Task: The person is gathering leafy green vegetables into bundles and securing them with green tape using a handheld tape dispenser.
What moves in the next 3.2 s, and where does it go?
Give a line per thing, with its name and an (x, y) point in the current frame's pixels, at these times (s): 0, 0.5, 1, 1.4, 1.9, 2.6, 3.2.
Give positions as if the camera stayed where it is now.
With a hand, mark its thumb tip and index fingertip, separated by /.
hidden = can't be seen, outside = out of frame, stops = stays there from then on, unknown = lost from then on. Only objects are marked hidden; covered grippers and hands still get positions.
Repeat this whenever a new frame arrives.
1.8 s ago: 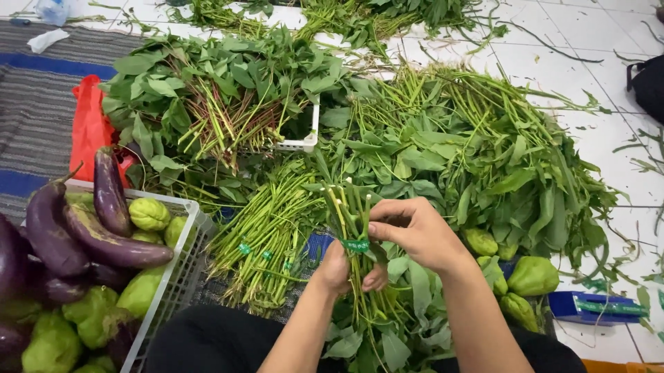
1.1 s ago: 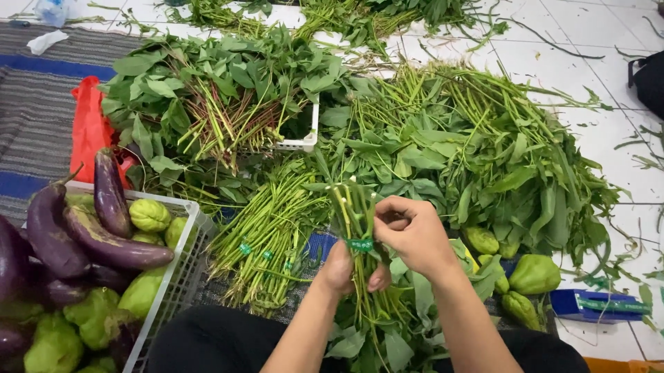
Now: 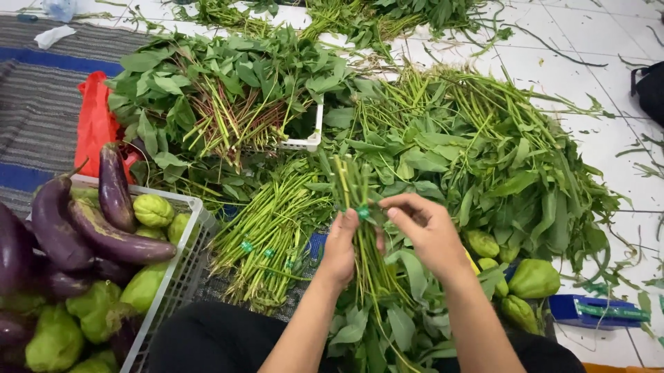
leafy green bundle tied with green tape: (382, 280) (358, 241) (378, 221) (424, 142) (547, 195) (334, 199) (524, 147)
left hand: (347, 203)/(375, 214) (225, 218)/(242, 203) (280, 192)/(287, 187) (306, 206)/(318, 188) (380, 249)/(410, 245) (378, 277)/(376, 257) (396, 268)/(394, 250)
right hand: (393, 217)/(380, 207) (454, 215)/(444, 216) (391, 287)/(390, 283) (364, 274)/(360, 236) (427, 227)/(418, 219) (380, 274)/(385, 250) (461, 227)/(469, 225)

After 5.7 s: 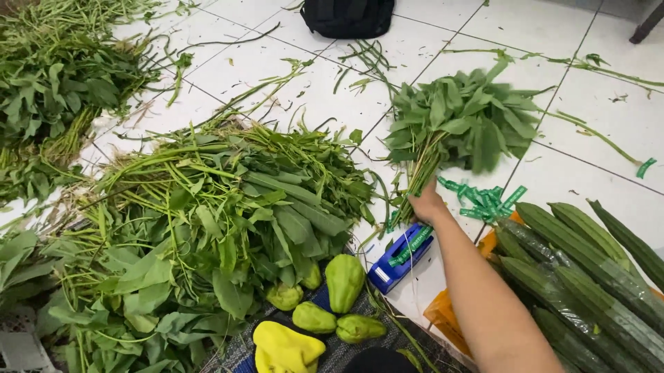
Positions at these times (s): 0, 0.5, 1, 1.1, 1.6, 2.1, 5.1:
right hand: (423, 179)/(447, 168) (421, 196)/(424, 184) (361, 187)/(356, 173) (288, 200)/(277, 175) (259, 275)/(245, 239) (264, 364)/(257, 326) (276, 368)/(275, 333)

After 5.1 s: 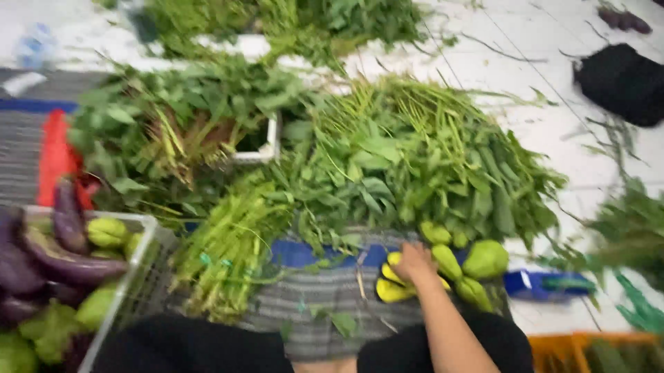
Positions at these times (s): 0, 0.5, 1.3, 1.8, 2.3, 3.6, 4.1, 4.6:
bunch of red-stemmed leafy sprigs: hidden hidden hidden hidden hidden (157, 102) (144, 75) (174, 18)
right hand: (401, 265)/(408, 247) (397, 258)/(410, 243) (372, 259)/(378, 245) (409, 254)/(411, 249) (294, 207)/(294, 196) (198, 127)/(203, 142) (219, 143)/(226, 150) (232, 128)/(232, 131)

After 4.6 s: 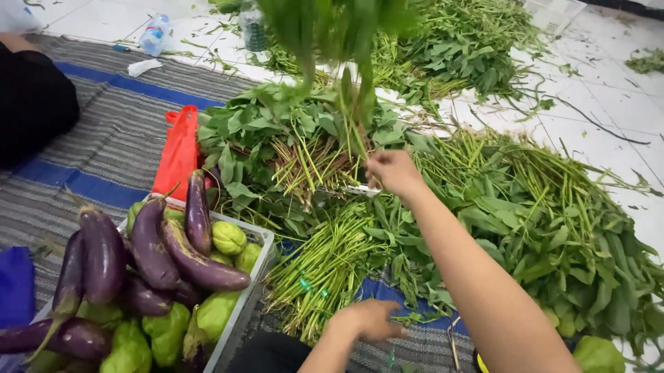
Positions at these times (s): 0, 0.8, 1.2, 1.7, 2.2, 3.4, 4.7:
bunch of red-stemmed leafy sprigs: (348, 52) (490, 238) (441, 347) (426, 343) (428, 329) (414, 288) (434, 311)
left hand: (402, 336)/(397, 310) (389, 330)/(382, 306) (424, 302)/(422, 277) (415, 293)/(416, 291) (406, 284)/(402, 283) (343, 269)/(343, 266) (390, 284)/(396, 285)
right hand: (369, 165)/(365, 166) (582, 137)/(571, 137) (444, 254)/(431, 250) (433, 329)/(425, 304) (427, 323)/(428, 315) (467, 307)/(464, 297) (496, 292)/(464, 302)

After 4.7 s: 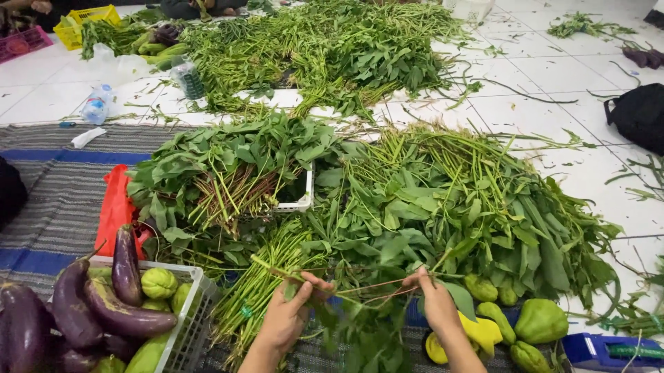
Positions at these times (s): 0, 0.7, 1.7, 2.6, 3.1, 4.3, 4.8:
bunch of red-stemmed leafy sprigs: (363, 300) (373, 289) (374, 324) (383, 293) (368, 312) (410, 321) (426, 308)
left hand: (311, 284)/(318, 283) (309, 276)/(318, 274) (323, 318)/(324, 321) (303, 267)/(314, 273) (329, 284)/(335, 286) unknown
right hand: (424, 269)/(401, 286) (448, 258)/(433, 257) (430, 267)/(440, 270) (485, 255)/(480, 260) (401, 277)/(401, 280) (418, 280)/(413, 280) (443, 261)/(435, 272)

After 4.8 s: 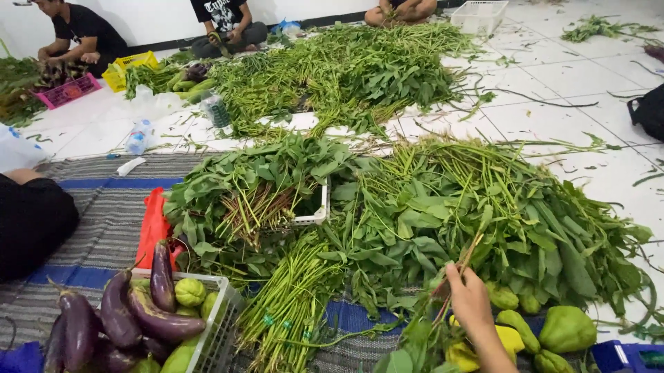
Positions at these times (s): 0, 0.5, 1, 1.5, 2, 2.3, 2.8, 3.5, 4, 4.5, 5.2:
bunch of red-stemmed leafy sprigs: (436, 316) (434, 311) (473, 301) (435, 332) (390, 325) (412, 333) (396, 348) (423, 339) (418, 338) (411, 320) (444, 339)
right hand: (449, 268)/(443, 280) (464, 269)/(456, 281) (541, 263)/(526, 269) (419, 291)/(413, 295) (378, 325)/(395, 276) (413, 311)/(414, 283) (398, 338)/(404, 300) (424, 289)/(418, 281) (414, 284)/(404, 272) (466, 267)/(457, 270) (436, 286)/(438, 273)

